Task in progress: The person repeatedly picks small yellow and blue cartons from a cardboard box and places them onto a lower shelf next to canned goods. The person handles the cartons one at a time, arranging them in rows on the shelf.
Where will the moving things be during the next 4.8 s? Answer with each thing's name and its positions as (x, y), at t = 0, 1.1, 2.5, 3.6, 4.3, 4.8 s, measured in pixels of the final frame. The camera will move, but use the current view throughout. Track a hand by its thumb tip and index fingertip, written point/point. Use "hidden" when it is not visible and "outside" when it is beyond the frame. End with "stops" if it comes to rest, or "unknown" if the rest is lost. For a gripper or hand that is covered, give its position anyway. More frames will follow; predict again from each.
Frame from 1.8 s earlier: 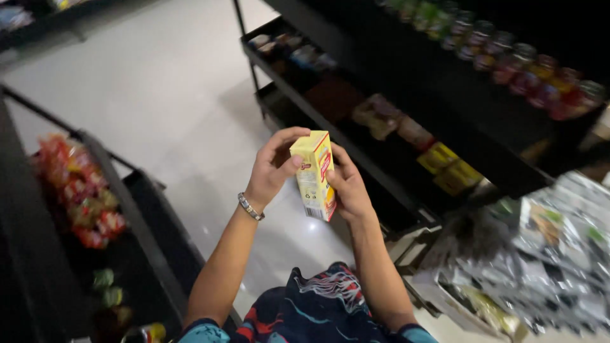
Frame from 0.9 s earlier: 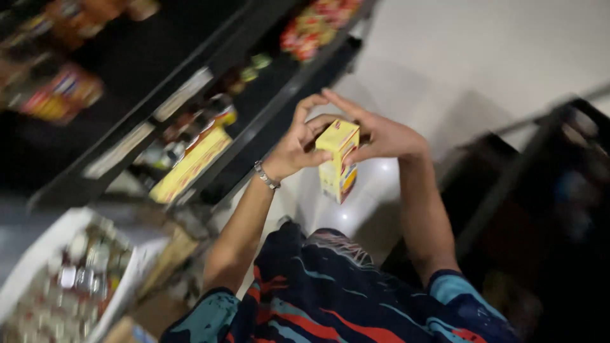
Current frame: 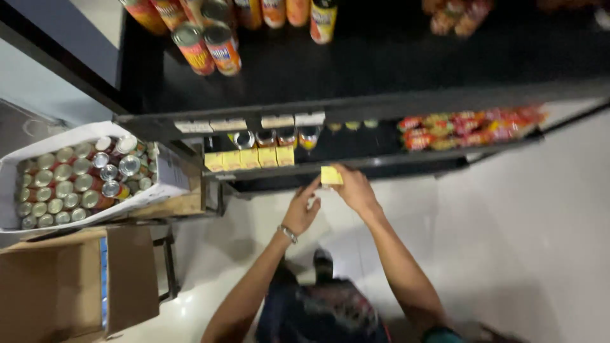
yellow cream carton: (332, 177) (304, 150) (291, 153) stops
blue and white creamer carton: hidden hidden (107, 319) (107, 319) (99, 331) (79, 327)
left hand: (318, 199)/(316, 177) (290, 170)/(292, 147) (147, 285)/(145, 288) outside outside outside
right hand: (328, 184)/(331, 165) (303, 154)/(303, 143) (178, 257)/(176, 252) (96, 320)/(91, 319) (98, 327)/(85, 333) (84, 323)/(67, 328)

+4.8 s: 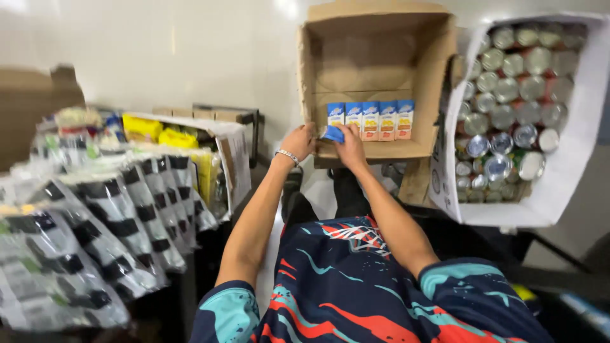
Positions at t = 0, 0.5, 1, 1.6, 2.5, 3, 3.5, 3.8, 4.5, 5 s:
blue and white creamer carton: (333, 134) (386, 211) (390, 340) outside outside outside outside stops
left hand: (312, 138)/(312, 124) (371, 208)/(383, 186) (375, 320)/(396, 313) outside outside outside (392, 313)/(411, 308) (350, 234)/(361, 219) (338, 126)/(332, 104) (332, 118)/(322, 100)
right hand: (336, 142)/(335, 126) (383, 223)/(404, 212) outside outside outside outside (381, 325)/(415, 342) (343, 238)/(371, 233) (346, 124)/(352, 106) (349, 131)/(350, 115)

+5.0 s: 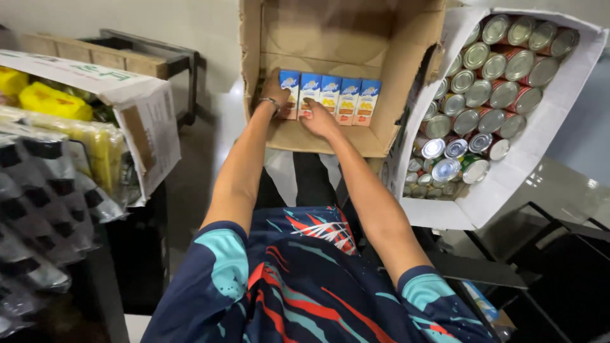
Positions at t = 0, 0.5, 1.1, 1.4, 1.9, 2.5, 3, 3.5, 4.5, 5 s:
blue and white creamer carton: (288, 94) (292, 86) (308, 74) (317, 99) (368, 253) outside outside outside (352, 329) (358, 333)
left hand: (287, 90)/(277, 65) (293, 86)/(284, 75) (304, 82)/(291, 64) (309, 95)/(309, 72) (347, 261)/(370, 242) outside outside (350, 331)/(361, 339) (359, 320)/(367, 325) (326, 318)/(330, 315)
right hand: (302, 115)/(306, 95) (295, 118)/(295, 95) (306, 105)/(310, 93) (314, 127)/(320, 106) (330, 274)/(358, 252) outside outside outside (348, 326)/(361, 332) (321, 330)/(333, 332)

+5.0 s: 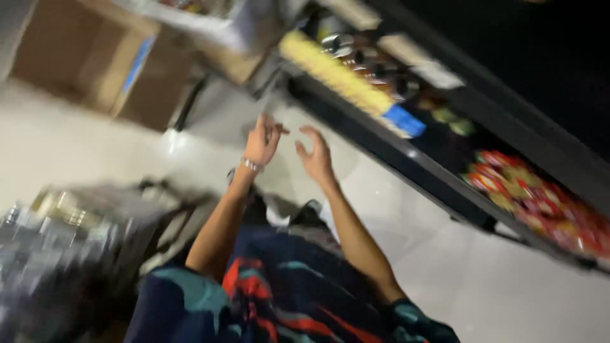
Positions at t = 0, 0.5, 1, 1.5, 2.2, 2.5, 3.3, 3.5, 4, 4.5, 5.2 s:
blue and white creamer carton: (123, 84) (123, 84) (123, 84) (123, 84) (117, 83) (118, 83) (61, 44) (99, 41) (301, 108) (407, 156) (430, 125)
left hand: (277, 132)/(272, 125) (62, 118)/(57, 122) (10, 98)/outside (111, 103)/(104, 104) (103, 98)/(102, 96) (110, 93)/(110, 96) (88, 69)/(69, 52) (99, 58)/(94, 42) (290, 122)/(292, 99) (386, 158)/(398, 140) (388, 124)/(409, 109)
right hand: (297, 143)/(303, 130) (104, 112)/(108, 106) (68, 60)/(68, 57) (118, 88)/(114, 82) (121, 83)/(105, 75) (120, 80)/(106, 79) (43, 41)/(29, 21) (106, 45)/(101, 21) (289, 112)/(310, 93) (402, 164)/(420, 150) (425, 129)/(441, 117)

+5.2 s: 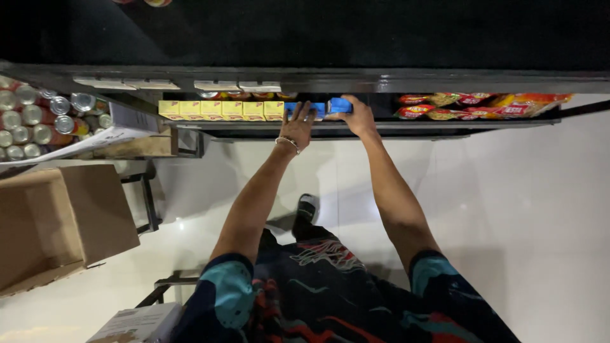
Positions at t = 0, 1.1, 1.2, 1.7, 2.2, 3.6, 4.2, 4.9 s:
blue and white creamer carton: (338, 108) (324, 119) stops
blue and white creamer carton: (81, 213) (81, 213) (81, 213) (81, 213) (81, 213) (73, 217) (44, 222) outside
left hand: (306, 129)/(314, 107) (231, 177)/(225, 171) (195, 192)/(187, 186) (40, 299)/(33, 300) (4, 294)/outside (71, 238)/(69, 237) (41, 239)/(27, 249) outside
right hand: (337, 114)/(343, 95) (250, 179)/(254, 164) (216, 189)/(216, 182) (64, 275)/(64, 268) (40, 248)/(35, 244) (62, 219)/(57, 222) (38, 221)/(28, 221) outside

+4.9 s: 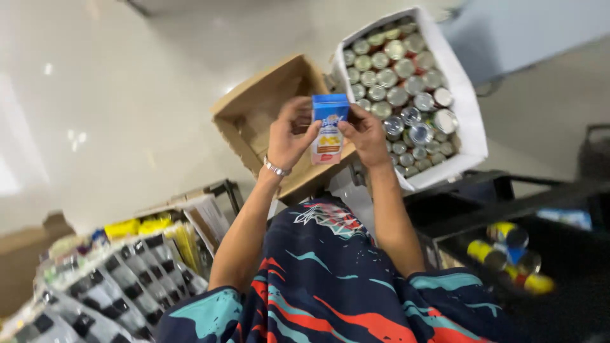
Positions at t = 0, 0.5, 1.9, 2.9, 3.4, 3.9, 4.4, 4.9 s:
blue and white creamer carton: (329, 129) (367, 240) outside outside outside outside outside outside
left hand: (321, 125)/(314, 104) (358, 233)/(369, 211) outside outside outside outside outside (418, 330)/(425, 323)
right hand: (340, 124)/(337, 107) (385, 245)/(387, 225) outside outside outside outside outside outside

